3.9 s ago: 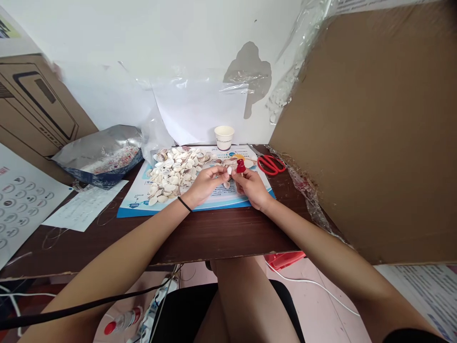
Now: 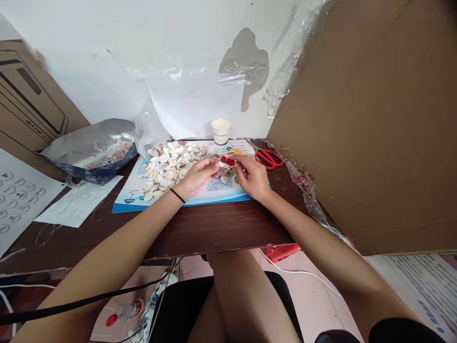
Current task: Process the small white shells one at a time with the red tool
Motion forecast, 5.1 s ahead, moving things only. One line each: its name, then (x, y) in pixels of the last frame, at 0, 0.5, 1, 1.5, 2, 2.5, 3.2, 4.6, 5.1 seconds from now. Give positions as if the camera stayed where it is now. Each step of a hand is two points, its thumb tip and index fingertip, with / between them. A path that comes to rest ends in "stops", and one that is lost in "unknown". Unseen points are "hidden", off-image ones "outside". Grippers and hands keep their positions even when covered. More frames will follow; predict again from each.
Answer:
left hand: (223, 166)/(219, 166) (222, 165)/(218, 164) (219, 164)/(220, 165) (221, 166)/(218, 167) (222, 168)/(217, 169) (220, 164)/(218, 165) (223, 164)/(221, 170) (215, 163)/(223, 161) (184, 153)/(193, 152)
right hand: (236, 164)/(226, 160) (235, 165)/(226, 161) (236, 166)/(225, 163) (238, 162)/(229, 160) (239, 162)/(233, 160) (239, 161)/(234, 161) (237, 162)/(231, 161) (240, 159)/(235, 158) (242, 160)/(236, 158)

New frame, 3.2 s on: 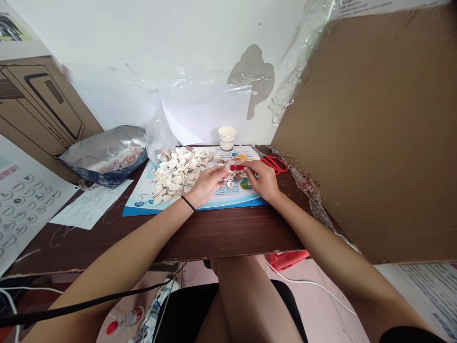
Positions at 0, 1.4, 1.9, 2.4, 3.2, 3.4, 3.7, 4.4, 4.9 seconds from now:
red hand tool: (237, 168) (240, 162) (241, 163) (243, 163) (233, 166) (231, 167) (228, 172) (229, 167) (233, 170)
small white shell: hidden hidden hidden hidden (224, 168) (222, 168) (221, 171) (214, 160) (220, 168)
left hand: (231, 169)/(228, 174) (222, 168)/(230, 166) (193, 158)/(201, 156) (201, 171)/(203, 171) (223, 168)/(222, 168) (223, 168)/(221, 168) (222, 168)/(217, 172) (214, 160)/(214, 162) (220, 166)/(216, 169)
right hand: (245, 167)/(238, 166) (247, 165)/(241, 163) (248, 165)/(242, 163) (250, 164)/(245, 163) (238, 170)/(238, 166) (237, 170)/(235, 168) (236, 174)/(232, 173) (237, 168)/(232, 170) (242, 169)/(236, 169)

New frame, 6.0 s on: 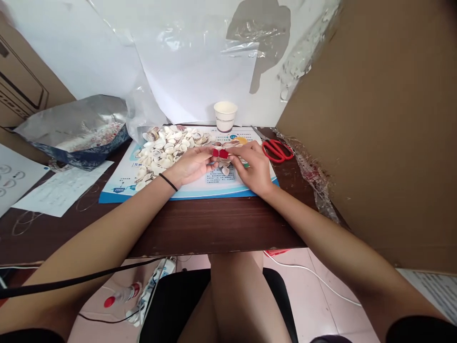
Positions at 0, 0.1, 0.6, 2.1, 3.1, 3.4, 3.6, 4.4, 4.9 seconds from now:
red hand tool: (221, 153) (227, 151) (230, 148) (227, 151) (228, 149) (227, 150) (226, 151) (224, 152) (230, 148)

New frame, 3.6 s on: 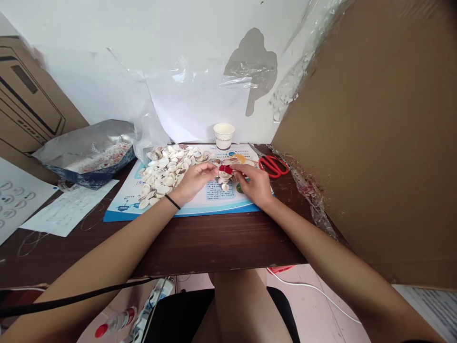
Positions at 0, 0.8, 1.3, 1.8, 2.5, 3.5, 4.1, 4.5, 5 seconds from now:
red hand tool: (226, 169) (224, 170) (230, 166) (228, 171) (227, 177) (229, 180) (242, 161) stops
left hand: (222, 172)/(218, 172) (218, 165)/(215, 169) (223, 170)/(220, 169) (222, 173)/(219, 166) (222, 174)/(220, 168) (219, 171)/(214, 167) (218, 172)/(219, 168) (196, 157)/(200, 138) (189, 167)/(186, 167)
right hand: (236, 173)/(228, 168) (234, 172)/(228, 169) (238, 168)/(231, 165) (237, 171)/(228, 170) (238, 178)/(229, 178) (238, 178)/(228, 177) (252, 163)/(245, 162) (254, 162)/(248, 161) (251, 164)/(244, 163)

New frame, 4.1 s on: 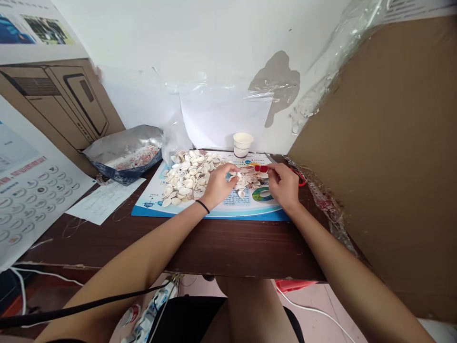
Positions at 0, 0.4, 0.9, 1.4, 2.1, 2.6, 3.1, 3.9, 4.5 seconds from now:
red hand tool: (261, 169) (264, 168) (260, 169) (266, 165) (255, 177) (255, 178) (259, 171) (249, 175) (247, 177)
small white shell: hidden hidden hidden (231, 170) (247, 181) (249, 184) (244, 177) stops
left hand: (237, 177)/(238, 174) (219, 161)/(224, 144) (209, 170)/(206, 169) (229, 170)/(228, 171) (249, 184)/(241, 181) (253, 190)/(252, 182) (247, 180)/(248, 173) stops
right hand: (271, 171)/(264, 169) (273, 171)/(266, 169) (269, 172)/(262, 170) (272, 170)/(267, 172) (252, 181)/(253, 185) (253, 181)/(253, 184) (262, 177)/(259, 170) (258, 180)/(251, 180) (254, 182)/(248, 182)

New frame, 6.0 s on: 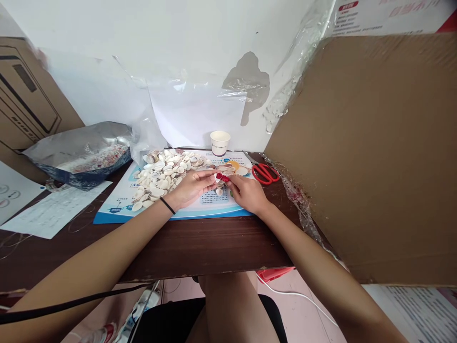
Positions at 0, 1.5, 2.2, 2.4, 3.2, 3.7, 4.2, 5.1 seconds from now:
red hand tool: (223, 178) (224, 175) (231, 169) (220, 180) stops

